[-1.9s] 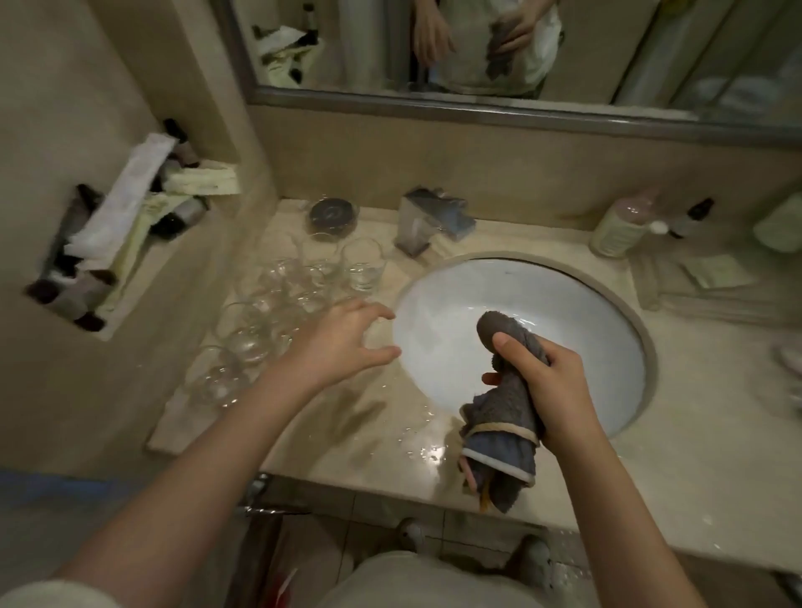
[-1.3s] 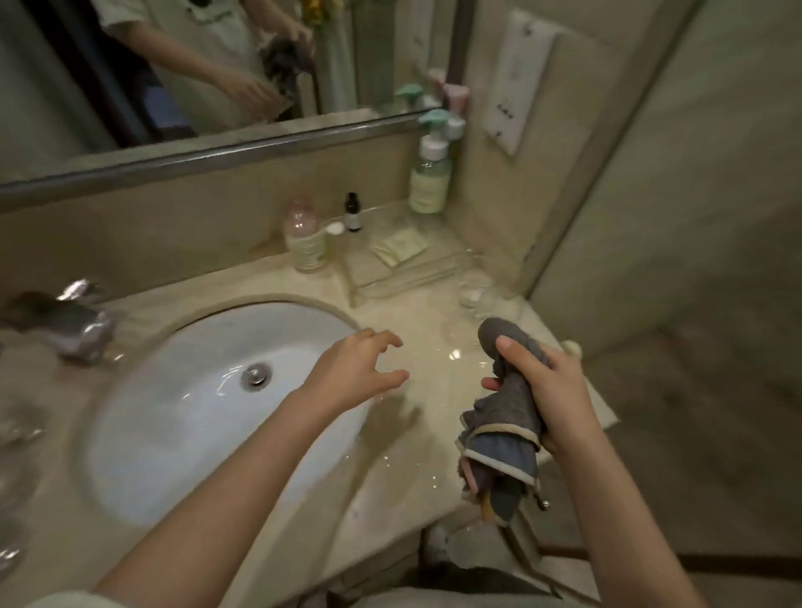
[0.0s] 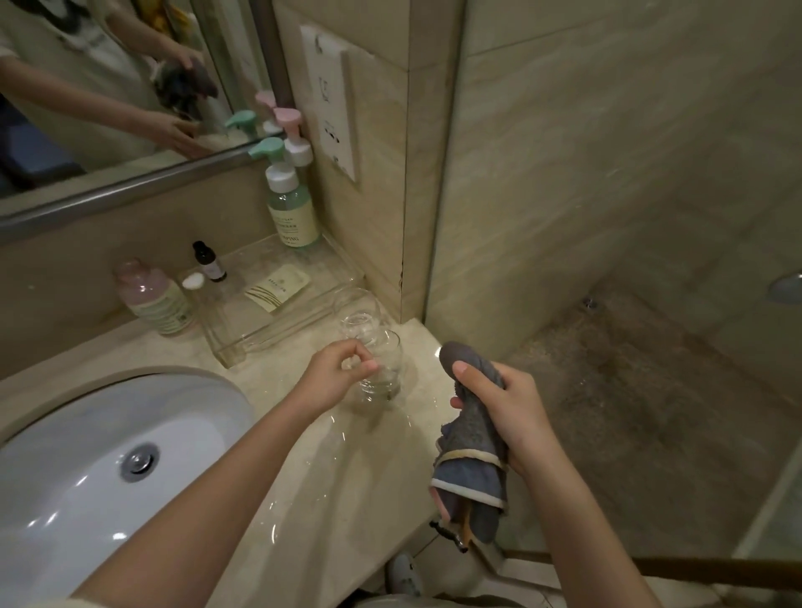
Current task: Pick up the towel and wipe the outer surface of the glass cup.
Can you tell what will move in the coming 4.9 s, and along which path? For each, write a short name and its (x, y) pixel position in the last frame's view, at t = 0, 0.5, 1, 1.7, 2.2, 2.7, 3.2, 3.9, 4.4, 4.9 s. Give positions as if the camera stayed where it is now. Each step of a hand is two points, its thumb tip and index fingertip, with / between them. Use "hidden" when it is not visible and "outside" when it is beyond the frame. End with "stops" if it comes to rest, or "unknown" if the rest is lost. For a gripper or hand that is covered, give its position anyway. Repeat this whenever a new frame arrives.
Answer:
grey towel: (472, 441) (405, 393) (364, 437) (251, 476) (215, 477) (221, 447) (246, 422) (262, 454) (271, 457) (194, 456)
clear glass cup: (377, 366) (358, 333) (249, 373) hidden hidden outside outside (13, 390) (31, 382) outside
left hand: (380, 364)/(369, 369) (344, 275)/(346, 251) (281, 288)/(219, 160) (18, 377)/outside (20, 406)/outside (71, 355)/outside (91, 298)/outside (58, 306)/(25, 192) (67, 306)/outside (93, 389)/outside
right hand: (454, 365)/(460, 389) (404, 322)/(421, 263) (378, 311)/(341, 261) (237, 312)/(201, 273) (190, 304)/(159, 277) (182, 307)/(170, 238) (199, 285)/(187, 218) (259, 285)/(215, 234) (228, 275)/(220, 233) (144, 333)/(149, 259)

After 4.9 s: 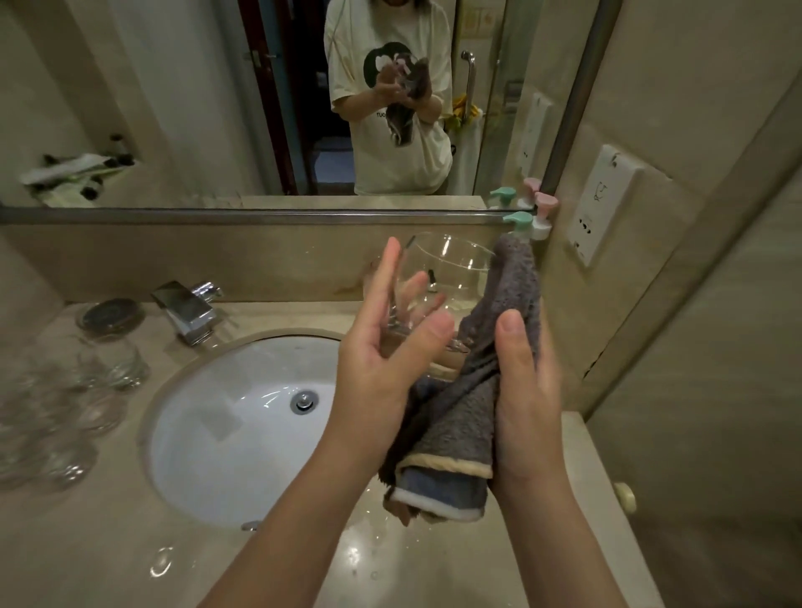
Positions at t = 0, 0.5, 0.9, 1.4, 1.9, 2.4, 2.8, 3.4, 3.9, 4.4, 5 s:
grey towel: (464, 401) (340, 403) (251, 435) (96, 492) outside outside outside outside outside outside outside
clear glass cup: (439, 307) (278, 310) (146, 381) (9, 437) outside outside outside outside outside outside outside
left hand: (459, 328)/(410, 237) (315, 362)/(263, 239) (142, 431)/(172, 306) outside/(65, 353) outside outside outside outside outside outside outside
right hand: (499, 310)/(487, 269) (352, 312)/(350, 284) (178, 384)/(212, 353) (6, 477)/(59, 476) outside outside outside outside outside outside outside

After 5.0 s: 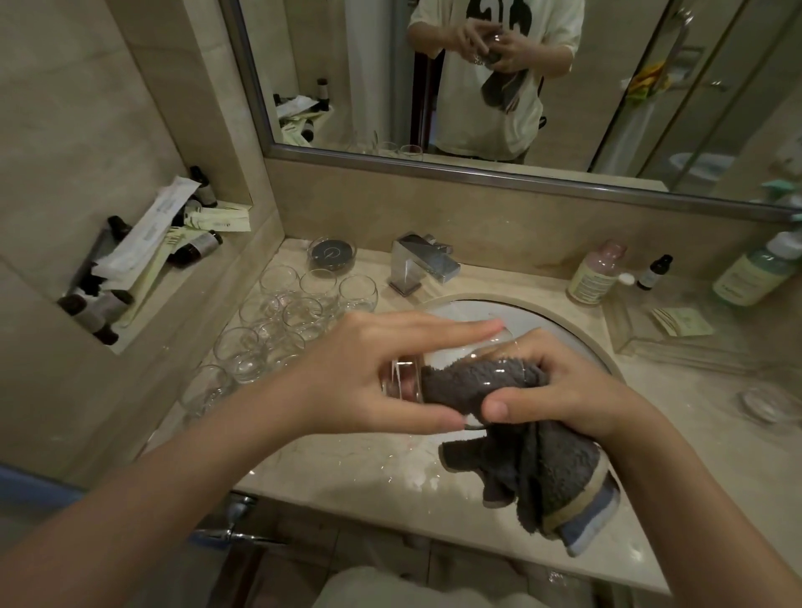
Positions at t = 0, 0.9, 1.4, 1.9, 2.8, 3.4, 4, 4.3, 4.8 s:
grey towel: (536, 451) (437, 404) (432, 417) (429, 420) (410, 432) (409, 443) (405, 444) (408, 444) (507, 438)
clear glass cup: (449, 380) (306, 396) (284, 402) (273, 400) (270, 402) (269, 403) (269, 403) (268, 402) (278, 365)
left hand: (463, 409)/(495, 308) (327, 428)/(332, 340) (295, 423)/(267, 367) (285, 420)/(256, 368) (281, 422)/(258, 371) (283, 415)/(252, 363) (282, 410)/(241, 374) (282, 408)/(244, 377) (389, 375)/(380, 351)
right hand: (474, 404)/(489, 410) (387, 364)/(379, 361) (389, 368)/(394, 380) (385, 366)/(392, 380) (366, 382)/(376, 396) (364, 393)/(374, 409) (363, 392)/(371, 407) (367, 392)/(374, 407) (492, 372)/(490, 390)

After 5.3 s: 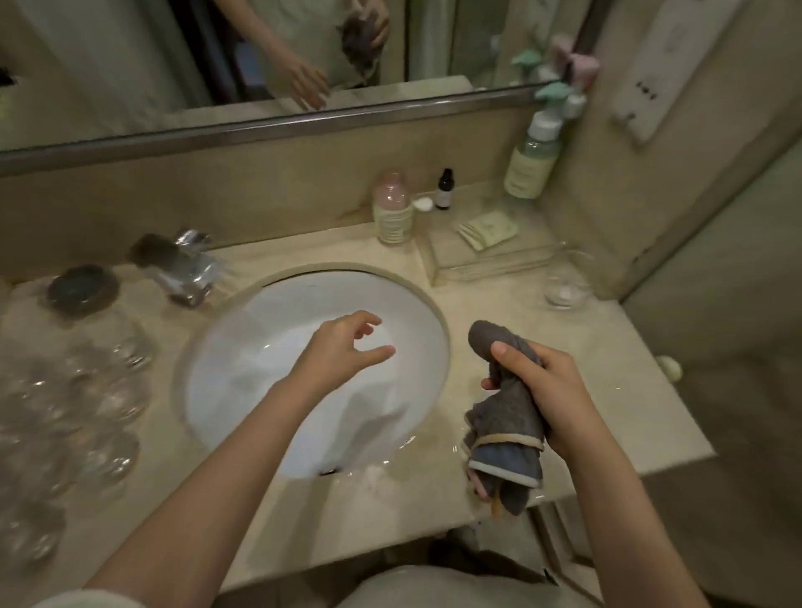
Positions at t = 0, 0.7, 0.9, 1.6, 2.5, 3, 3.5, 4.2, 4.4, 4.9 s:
grey towel: (505, 417) (667, 418) (678, 421) (589, 355) (511, 359) (540, 380) (556, 394) (539, 388) (550, 371) (593, 363)
clear glass cup: (568, 281) (568, 281) (554, 283) (522, 290) (459, 258) (498, 250) (490, 252) (491, 239) (484, 231) (506, 226)
left hand: (393, 351)/(380, 325) (563, 302)/(555, 272) (564, 294)/(557, 282) (518, 277)/(505, 277) (527, 241)/(465, 174) (621, 230)/(526, 84) (642, 259)/(564, 72) (632, 228)/(492, 49) (571, 206)/(515, 56) (619, 189)/(603, 15)
right hand: (489, 347)/(487, 363) (656, 353)/(651, 374) (668, 356)/(663, 378) (590, 294)/(577, 279) (557, 258)/(528, 207) (622, 252)/(570, 211) (633, 249)/(568, 197) (617, 249)/(570, 211) (622, 238)/(568, 182) (643, 229)/(610, 166)

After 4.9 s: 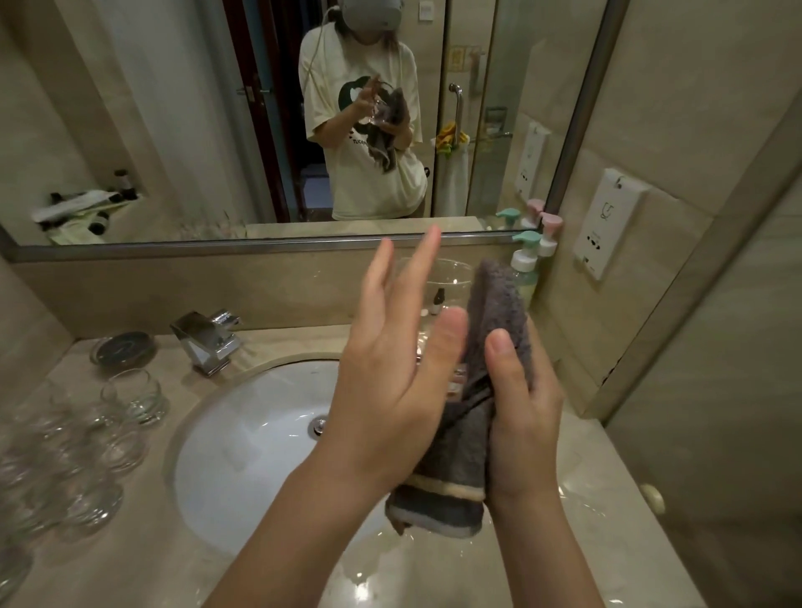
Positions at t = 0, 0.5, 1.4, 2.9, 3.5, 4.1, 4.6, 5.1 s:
grey towel: (464, 420) (458, 414) (474, 410) (291, 429) (121, 535) (60, 542) (29, 536) (9, 548)
clear glass cup: (439, 326) (444, 318) (465, 311) (195, 369) (58, 448) outside outside outside
left hand: (457, 302)/(446, 218) (425, 279)/(435, 216) (470, 305)/(440, 228) (187, 418)/(188, 327) (16, 464)/(88, 376) outside/(32, 381) outside/(25, 350) outside/(31, 391)
right hand: (491, 330)/(476, 291) (493, 322)/(478, 294) (519, 320)/(497, 291) (272, 339)/(263, 324) (40, 504)/(97, 502) (0, 519)/(29, 515) (2, 498)/(20, 494) (2, 496)/(11, 496)

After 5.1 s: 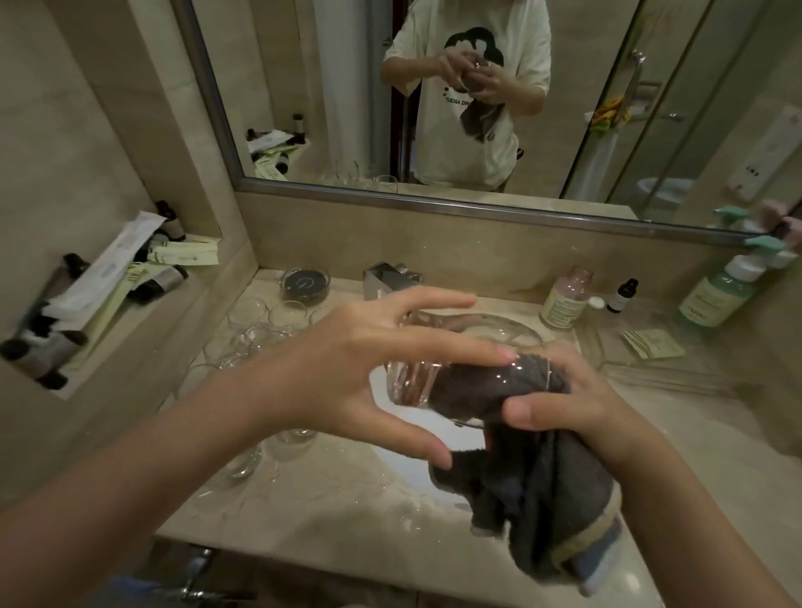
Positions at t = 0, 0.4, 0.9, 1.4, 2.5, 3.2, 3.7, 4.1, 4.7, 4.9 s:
grey towel: (533, 466) (546, 476) (583, 491) (594, 491) (547, 506) (517, 498) (470, 435) (416, 447) (397, 483) (393, 487)
clear glass cup: (466, 370) (478, 389) (512, 403) (511, 399) (466, 425) (405, 428) (340, 401) (298, 425) (276, 435) (274, 439)
left hand: (461, 430)/(505, 326) (472, 451)/(529, 338) (495, 474)/(565, 347) (505, 470)/(566, 342) (470, 490)/(516, 364) (436, 468)/(465, 379) (348, 434)/(369, 347) (318, 462)/(304, 390) (295, 471)/(275, 408) (295, 467)/(273, 408)
right hand: (504, 417)/(508, 419) (492, 433)/(495, 433) (525, 452)/(528, 455) (527, 444)/(533, 444) (485, 453)/(505, 467) (414, 488)/(400, 454) (427, 386)/(421, 396) (381, 388)/(402, 413) (370, 413)/(387, 444) (365, 418)/(380, 449)

